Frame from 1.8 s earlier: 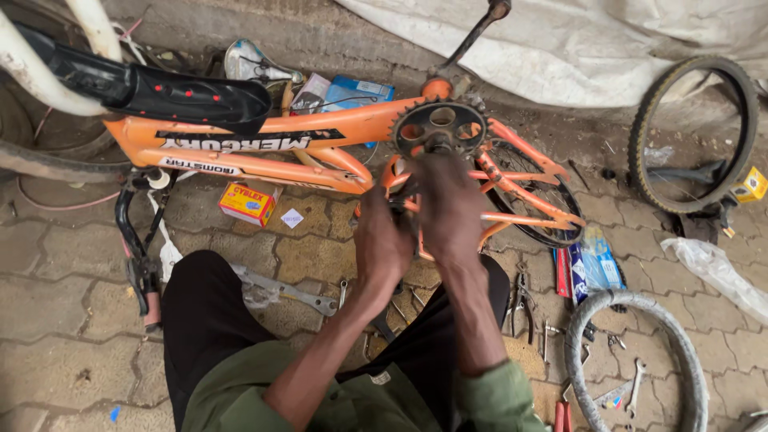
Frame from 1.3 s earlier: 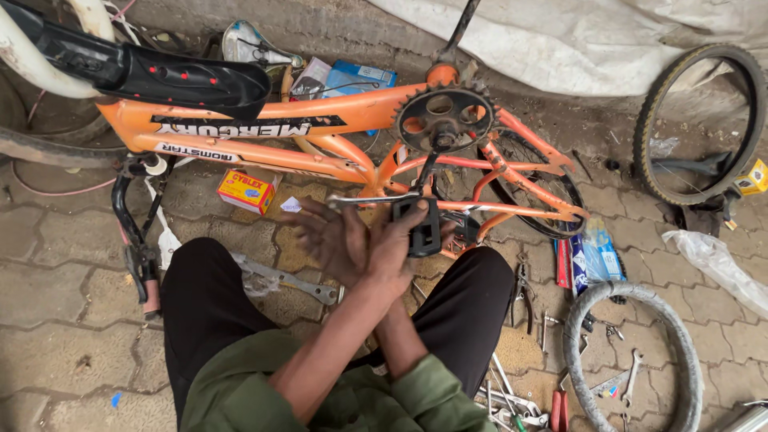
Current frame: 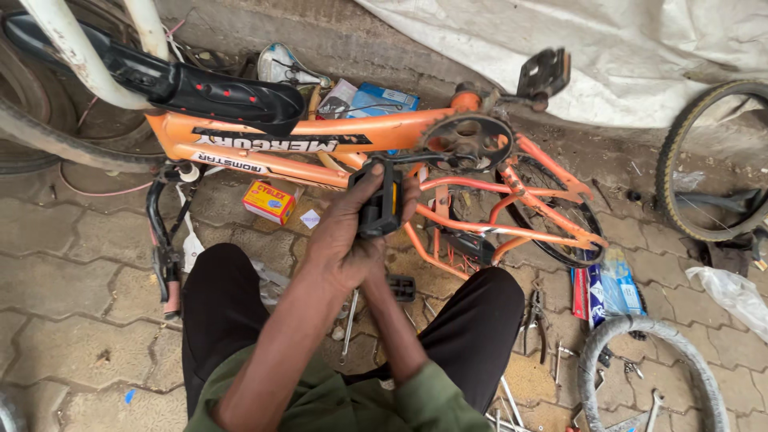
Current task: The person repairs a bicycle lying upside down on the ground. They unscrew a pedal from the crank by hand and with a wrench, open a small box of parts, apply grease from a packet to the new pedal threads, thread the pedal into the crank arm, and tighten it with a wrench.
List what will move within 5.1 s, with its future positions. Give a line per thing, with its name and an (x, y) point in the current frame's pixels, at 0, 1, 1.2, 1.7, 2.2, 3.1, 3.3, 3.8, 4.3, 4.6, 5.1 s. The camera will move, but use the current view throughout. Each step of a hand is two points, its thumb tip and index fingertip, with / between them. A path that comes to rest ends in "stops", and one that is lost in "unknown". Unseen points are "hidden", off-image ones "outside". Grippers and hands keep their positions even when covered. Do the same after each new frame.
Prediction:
black pedal: (379, 199) (369, 218) (376, 221) (381, 225) (363, 206) (364, 212) (368, 217) (410, 248) (414, 242) stops
small silver wrench: hidden hidden hidden hidden (388, 164) (405, 151) (400, 160) (392, 169) (390, 169) (392, 178) (388, 182)
left hand: (375, 169)/(396, 171) (385, 175)/(371, 154) (389, 188)/(378, 154) (396, 195)/(381, 174) (385, 182)/(376, 162) (386, 190)/(381, 167) (389, 195)/(380, 170) (415, 219)/(414, 201) (427, 54)/(431, 46) (502, 72)/(479, 81) (500, 70)/(476, 86)
right hand: (340, 217)/(348, 202) (340, 155)/(327, 101) (357, 148)/(334, 98) (377, 176)/(367, 163) (393, 152)/(398, 134) (397, 148)/(429, 89) (403, 121)/(421, 109) (385, 173)/(400, 161) (367, 166)/(381, 169) (365, 174)/(390, 172) (377, 185)/(391, 172)

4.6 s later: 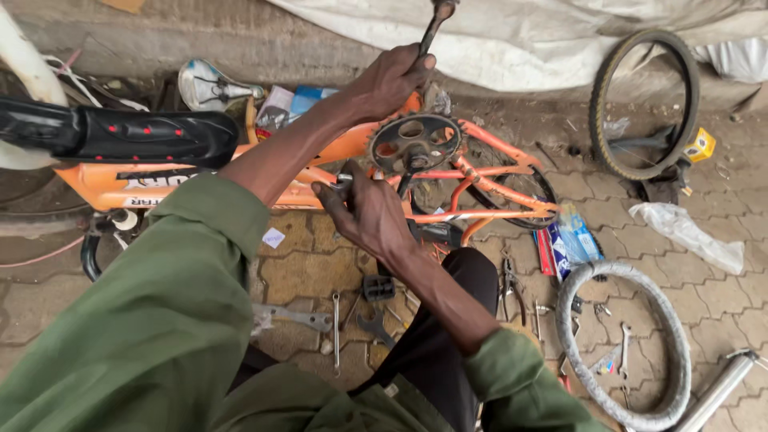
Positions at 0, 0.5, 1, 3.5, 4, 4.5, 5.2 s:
small silver wrench: (348, 187) (346, 189) (344, 187) (355, 361) stops
long flat grey spanner: (288, 316) (288, 316) (288, 316) (544, 228) (482, 210) (482, 182) (413, 242)
left hand: (435, 62)/(415, 73) (434, 60)/(413, 78) (451, 44)/(435, 55) (431, 71)/(440, 49) unknown
right hand: (319, 191)/(345, 182) (335, 199)/(346, 182) (323, 205)/(335, 208) (559, 290)/(560, 258) (540, 204)/(518, 199) (507, 175)/(533, 162) (410, 245)/(425, 240)

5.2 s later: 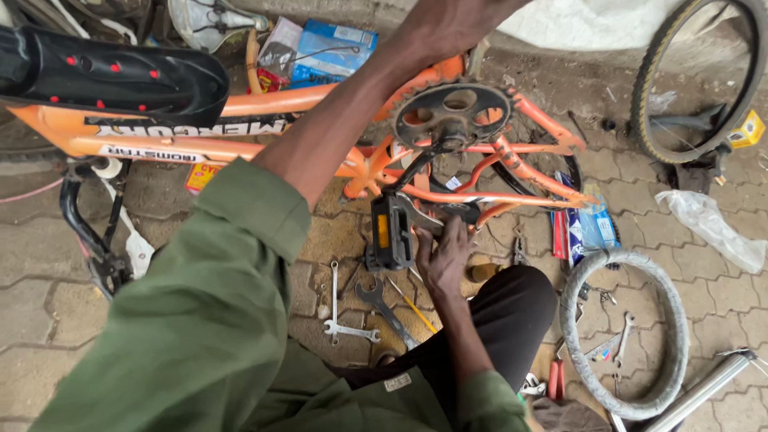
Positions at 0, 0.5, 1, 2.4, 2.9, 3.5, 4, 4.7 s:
black pedal: (391, 233) (391, 233) (391, 233) (354, 221) (383, 239) (382, 230) (380, 230) (367, 217)
crank with chainring: (452, 118) (453, 115) (451, 114) (434, 112) (433, 117) (435, 122) (448, 118) (447, 111)
long flat grey spanner: (426, 221) (453, 213) (504, 248) (483, 131) (470, 132) (473, 130) (483, 142) (497, 161)
left hand: (517, 3)/outside outside outside (366, 223)/(371, 200) (404, 205)/(387, 180) (392, 206)/(382, 183) (391, 201)/(379, 178) (379, 199)/(365, 178)
right hand: (423, 225)/(441, 220) (459, 229)/(469, 224) (520, 282)/(522, 251) (462, 142)/(423, 110) (491, 124)/(473, 108) (489, 129)/(508, 137) (502, 145)/(520, 127) (567, 152)/(548, 135)

